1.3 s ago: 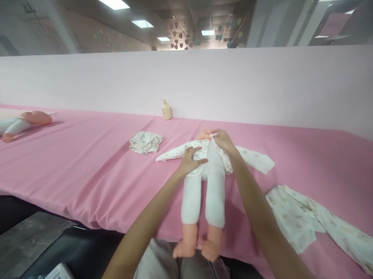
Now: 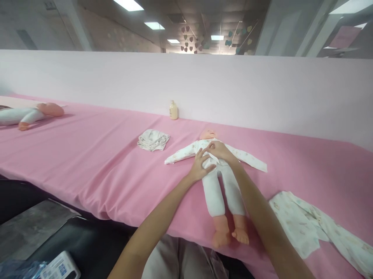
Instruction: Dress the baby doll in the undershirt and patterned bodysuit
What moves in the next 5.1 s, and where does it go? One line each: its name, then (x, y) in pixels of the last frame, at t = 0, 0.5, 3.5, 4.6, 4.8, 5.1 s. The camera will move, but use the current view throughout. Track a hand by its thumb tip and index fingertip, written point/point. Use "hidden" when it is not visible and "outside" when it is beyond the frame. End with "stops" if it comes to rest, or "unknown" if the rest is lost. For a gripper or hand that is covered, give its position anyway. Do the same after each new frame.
baby doll: (217, 167) (217, 163) (212, 156) (211, 147) stops
white baby undershirt: (211, 153) (230, 154) (190, 146) stops
patterned baby pants: (315, 226) (315, 226) (258, 147) hidden (260, 183) (223, 196)
left hand: (215, 166)/(214, 156) (182, 149)/(182, 143) (213, 168)/(215, 171) (251, 128)/(245, 108) (231, 124)/(232, 114) (206, 152)/(206, 152)
right hand: (207, 149)/(209, 150) (258, 161)/(257, 156) (268, 123)/(261, 109) unknown

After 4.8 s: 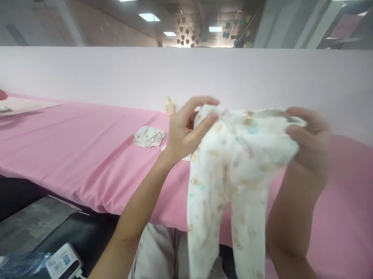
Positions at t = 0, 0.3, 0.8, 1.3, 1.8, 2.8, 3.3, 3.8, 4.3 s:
patterned baby pants: (236, 174) (214, 189) (216, 196) (216, 196) (215, 194) (217, 181) (216, 178) (214, 172) (215, 170)
left hand: (214, 119)/(215, 109) (199, 148)/(200, 148) (200, 154)/(203, 152) (203, 153)/(202, 152) (207, 158)/(209, 154) (201, 154)/(204, 151) (199, 154)/(202, 154) (197, 153)/(202, 153) (197, 149)/(205, 151)
right hand: (267, 126)/(265, 117) (223, 147)/(221, 138) (204, 155)/(203, 152) (203, 155)/(205, 155) (205, 157)/(205, 154) (208, 165)/(204, 159) (202, 155)/(201, 155) (204, 149)/(202, 149) (205, 151)/(202, 149)

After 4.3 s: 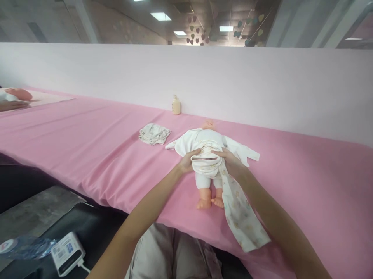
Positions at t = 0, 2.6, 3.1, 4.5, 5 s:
patterned baby pants: (220, 172) (214, 176) (216, 176) (215, 180) (211, 177)
right hand: (211, 151)/(207, 149) (200, 167)/(198, 156) (213, 158)/(208, 153) (213, 151)/(214, 156) (209, 152)/(206, 156)

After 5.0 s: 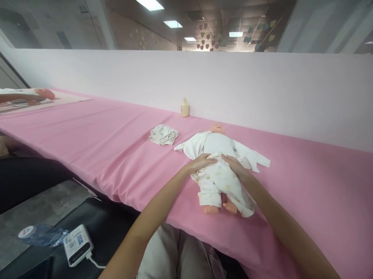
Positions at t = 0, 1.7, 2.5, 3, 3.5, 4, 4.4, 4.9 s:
patterned baby pants: (220, 181) (216, 177) stops
right hand: (219, 155)/(216, 158) (222, 166)/(217, 158) (224, 160)/(219, 154) (225, 157)/(219, 154) (224, 167)/(219, 156) (225, 162)/(218, 156) (225, 169)/(219, 157) (227, 165)/(218, 160)

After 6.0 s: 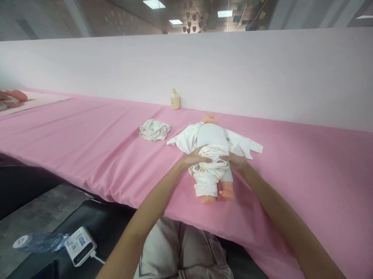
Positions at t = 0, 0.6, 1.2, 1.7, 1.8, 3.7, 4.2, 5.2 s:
patterned baby pants: (210, 167) (210, 166) (208, 168) (208, 167) (209, 169) (220, 170) (219, 169) (220, 185)
left hand: (213, 162)/(213, 145) (213, 154)/(215, 151) (213, 154)/(205, 158) (216, 159)/(216, 152) (218, 166)/(221, 153) (225, 170)/(227, 170) (225, 192)/(243, 192) (224, 167)/(221, 168)
right hand: (220, 159)/(212, 154) (219, 149)/(211, 154) (231, 179)/(220, 169) (230, 166)/(231, 164) (233, 161)/(234, 164) (236, 163)/(228, 170) (234, 160)/(234, 162) (230, 169)/(230, 170)

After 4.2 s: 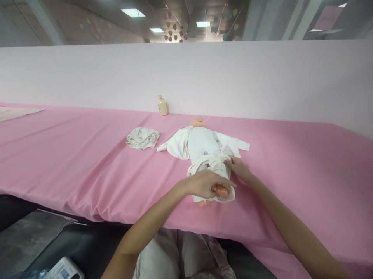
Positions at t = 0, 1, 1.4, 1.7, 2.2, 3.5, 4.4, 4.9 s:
patterned baby pants: (211, 170) (213, 187) (212, 182) (210, 180) (210, 173) (209, 171) (209, 166) (210, 165)
left hand: (218, 193)/(235, 190) (215, 168)/(213, 170) (211, 164)/(204, 167) (198, 164)/(192, 167) (196, 149)/(193, 153) (189, 144)/(189, 149) (190, 141)/(189, 147) (188, 141)/(186, 146)
right hand: (224, 160)/(224, 162) (221, 170)/(221, 170) (225, 160)/(227, 162) (221, 165)/(225, 170) (215, 148)/(217, 150) unknown

